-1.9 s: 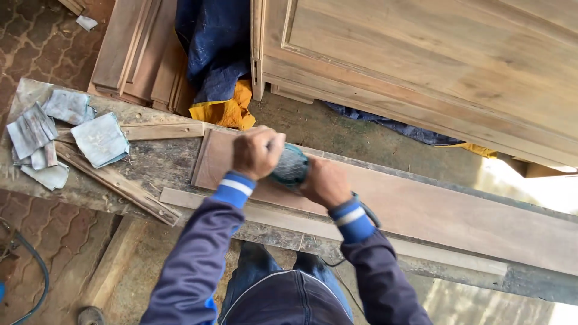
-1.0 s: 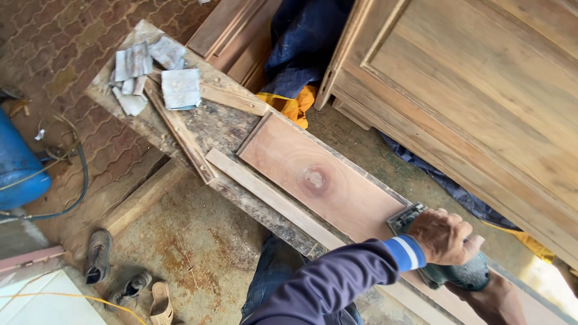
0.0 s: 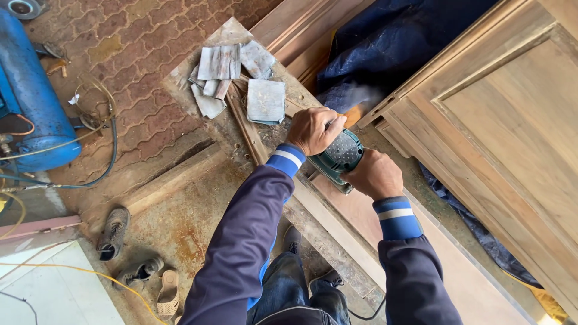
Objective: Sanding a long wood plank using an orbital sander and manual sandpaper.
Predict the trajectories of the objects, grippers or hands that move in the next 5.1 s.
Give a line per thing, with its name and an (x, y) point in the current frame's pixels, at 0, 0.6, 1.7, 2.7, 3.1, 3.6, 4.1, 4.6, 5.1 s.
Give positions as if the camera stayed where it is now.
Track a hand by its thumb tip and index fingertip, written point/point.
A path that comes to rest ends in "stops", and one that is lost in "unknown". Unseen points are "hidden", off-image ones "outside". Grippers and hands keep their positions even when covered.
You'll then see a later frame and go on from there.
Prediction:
teal electric orbital sander: (337, 154) (385, 212) outside (327, 181) (354, 195) (346, 180) (346, 174) (404, 255) outside
left hand: (344, 117)/(331, 128) (400, 180)/(385, 182) outside/(473, 314) (329, 147)/(324, 152) (364, 164)/(348, 171) (351, 143)/(338, 151) (360, 142)/(349, 146) (426, 233)/(413, 233) outside
right hand: (343, 176)/(360, 165) (386, 230)/(406, 226) outside/(464, 324) (331, 202)/(347, 184) (352, 214)/(371, 203) (345, 200)/(364, 187) (347, 195)/(363, 185) (402, 272)/(412, 267) outside

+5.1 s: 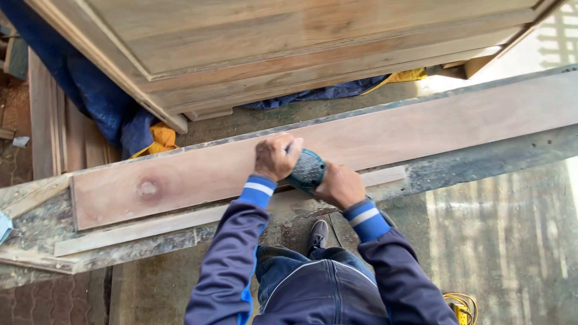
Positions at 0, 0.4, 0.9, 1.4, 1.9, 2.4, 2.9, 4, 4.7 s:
teal electric orbital sander: (304, 170) (354, 167) (280, 174) (279, 175) (390, 167) (376, 165) (280, 195) (509, 148) (464, 117)
left hand: (299, 140)/(294, 148) (354, 138)/(344, 144) (269, 151)/(268, 154) (261, 152)/(264, 157) (391, 139)/(382, 143) (374, 143)/(367, 145) (258, 185)/(261, 191) (522, 123)/(506, 131) (468, 87)/(456, 98)
right hand: (316, 184)/(324, 171) (358, 185)/(373, 174) (299, 190)/(304, 178) (297, 187)/(299, 180) (399, 185)/(407, 169) (392, 182)/(400, 162) (309, 201)/(300, 189) (520, 165)/(522, 148) (474, 134)/(482, 116)

